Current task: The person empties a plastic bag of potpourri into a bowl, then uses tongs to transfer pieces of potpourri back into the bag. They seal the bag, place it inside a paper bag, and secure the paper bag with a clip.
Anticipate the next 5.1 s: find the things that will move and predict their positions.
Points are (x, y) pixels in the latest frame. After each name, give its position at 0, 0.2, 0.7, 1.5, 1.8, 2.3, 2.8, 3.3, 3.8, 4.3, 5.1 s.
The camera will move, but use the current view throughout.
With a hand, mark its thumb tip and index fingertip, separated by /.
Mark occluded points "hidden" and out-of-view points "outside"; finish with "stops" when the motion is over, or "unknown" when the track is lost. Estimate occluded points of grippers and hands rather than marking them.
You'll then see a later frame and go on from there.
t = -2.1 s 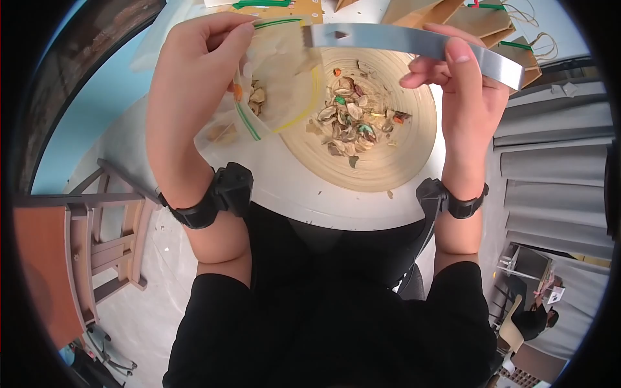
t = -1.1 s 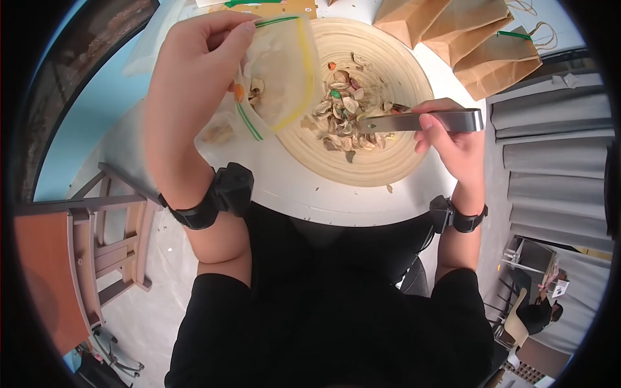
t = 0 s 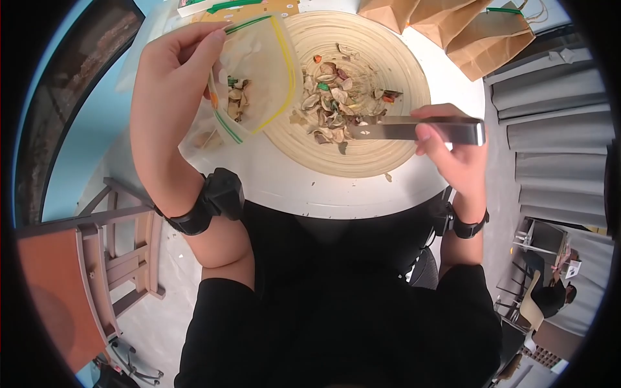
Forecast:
metal tongs: (417, 130) (423, 132) (434, 78) (396, 152) (407, 152) (424, 98) (411, 117) (383, 149) (408, 103) (393, 105) (383, 119)
right hand: (420, 128)/(419, 120) (416, 132)/(416, 123) (442, 83)/(441, 54) (397, 169)/(400, 139) (410, 162)/(413, 141) (430, 104)/(426, 82) (425, 111)/(418, 110) (376, 149)/(384, 131) (412, 108)/(415, 91) (400, 104)/(401, 93) (374, 120)/(382, 108)

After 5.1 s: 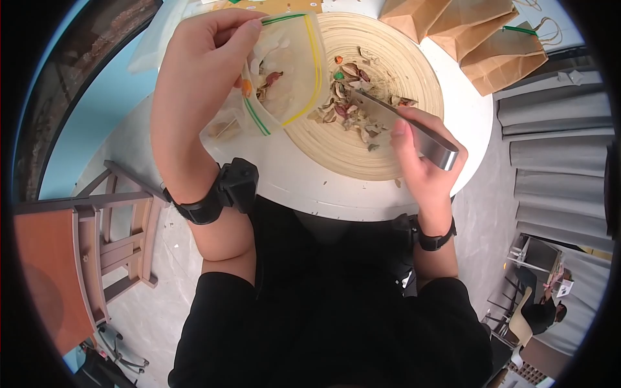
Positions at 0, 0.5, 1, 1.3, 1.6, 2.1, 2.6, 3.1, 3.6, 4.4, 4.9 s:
clear zip bag with green and yellow seal: (278, 78) (278, 79) (279, 78) (278, 77) (280, 79) (275, 77) (273, 76) (273, 76) (272, 76) (205, 80) (231, 83)
metal tongs: (404, 125) (426, 97) (418, 105) (412, 109) (426, 84) (406, 85) (402, 77) (436, 55) (421, 60) (356, 45) (368, 45)
left hand: (259, 21)/(266, 21) (259, 24)/(264, 22) (261, 25)/(267, 23) (261, 26)/(266, 25) (263, 27)/(267, 27) (253, 25)/(259, 26) (251, 24)/(258, 25) (250, 23)/(256, 24) (249, 23)/(257, 25) (138, 34)/(145, 25) (182, 27)/(194, 20)
right hand: (395, 126)/(403, 114) (435, 96)/(432, 91) (407, 107)/(411, 97) (403, 110)/(407, 100) (419, 91)/(427, 73) (399, 84)/(404, 78) (395, 76)/(402, 69) (456, 62)/(448, 50) (415, 59)/(421, 52) (352, 49)/(358, 39) (363, 47)/(369, 45)

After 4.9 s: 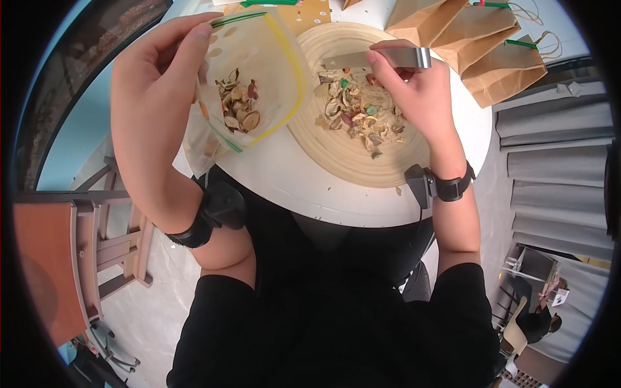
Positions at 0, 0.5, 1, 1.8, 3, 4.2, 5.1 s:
clear zip bag with green and yellow seal: (247, 87) (271, 90) (261, 85) (262, 89) (286, 94) stops
metal tongs: (377, 58) (413, 49) (387, 73) (430, 68) (455, 102) (408, 96) (392, 99)
left hand: (204, 27)/(214, 22) (249, 32)/(254, 31) (232, 29)/(237, 28) (235, 30)/(240, 29) (275, 36)/(279, 36) (270, 31)/(276, 31) (266, 33)/(273, 31)
right hand: (373, 59)/(378, 57) (445, 52)/(423, 36) (377, 74)/(380, 66) (453, 70)/(445, 52) (462, 104)/(455, 89) (405, 95)/(407, 87) (381, 99)/(390, 109)

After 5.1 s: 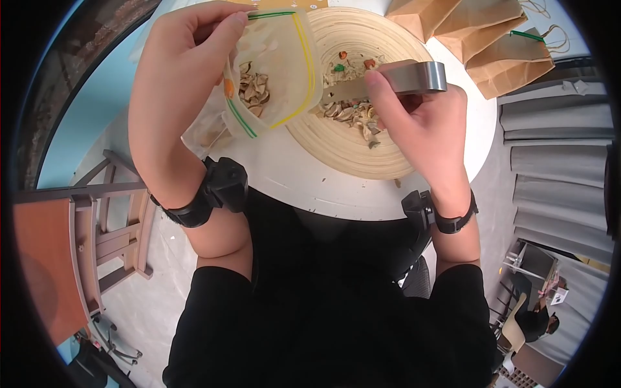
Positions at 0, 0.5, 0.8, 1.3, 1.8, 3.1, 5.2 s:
metal tongs: (384, 83) (424, 61) (416, 99) (386, 93) (425, 76) (441, 47) (421, 67)
right hand: (371, 83)/(382, 94) (441, 63)/(432, 42) (423, 90)/(420, 93) (379, 88)/(387, 98) (431, 64)/(423, 64) (469, 44)/(446, 41) (410, 63)/(413, 67)

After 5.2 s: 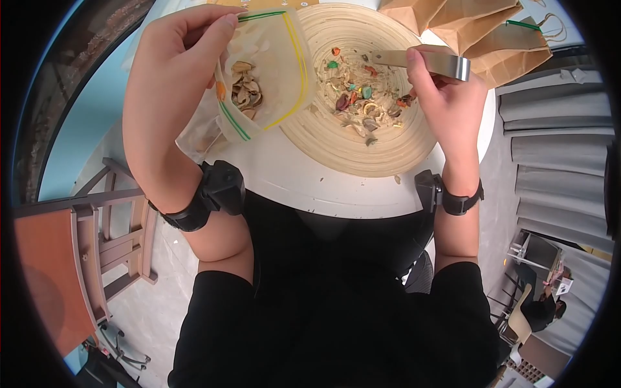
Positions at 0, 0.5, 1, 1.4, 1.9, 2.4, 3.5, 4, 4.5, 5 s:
metal tongs: (421, 61) (419, 65) (445, 57) (398, 54) (384, 54) (399, 54) (391, 36) (389, 39) (419, 39) (391, 59)
right hand: (410, 58)/(413, 61) (410, 63)/(415, 67) (466, 57)/(451, 35) (388, 51)/(394, 58) (375, 53)/(382, 58) (386, 52)/(389, 57) (382, 35)/(391, 41) (382, 38)/(386, 44) (442, 42)/(425, 30) (379, 59)/(384, 61)

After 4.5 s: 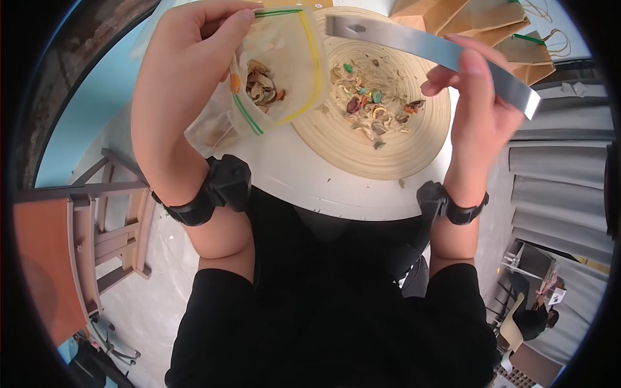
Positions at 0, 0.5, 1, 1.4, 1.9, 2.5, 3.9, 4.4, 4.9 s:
clear zip bag with green and yellow seal: (271, 76) (270, 76) (254, 80) (240, 69) (248, 67) (253, 67) (273, 80) stops
metal tongs: (437, 50) (405, 67) (411, 46) (392, 48) (379, 58) (427, 48) (444, 83) (437, 85) (439, 85)
left hand: (251, 14)/(260, 14) (248, 14)/(257, 14) (224, 15)/(234, 12) (190, 17)/(203, 12) (208, 16)/(219, 11) (216, 17)/(227, 14) (255, 22)/(265, 21) (255, 23)/(262, 21) (260, 24)/(268, 22)
right hand: (458, 55)/(443, 42) (394, 65)/(398, 67) (416, 49)/(412, 37) (392, 51)/(392, 43) (371, 59)/(376, 56) (434, 46)/(422, 34) (442, 77)/(435, 76) (441, 72)/(440, 83) (439, 77)/(435, 85)

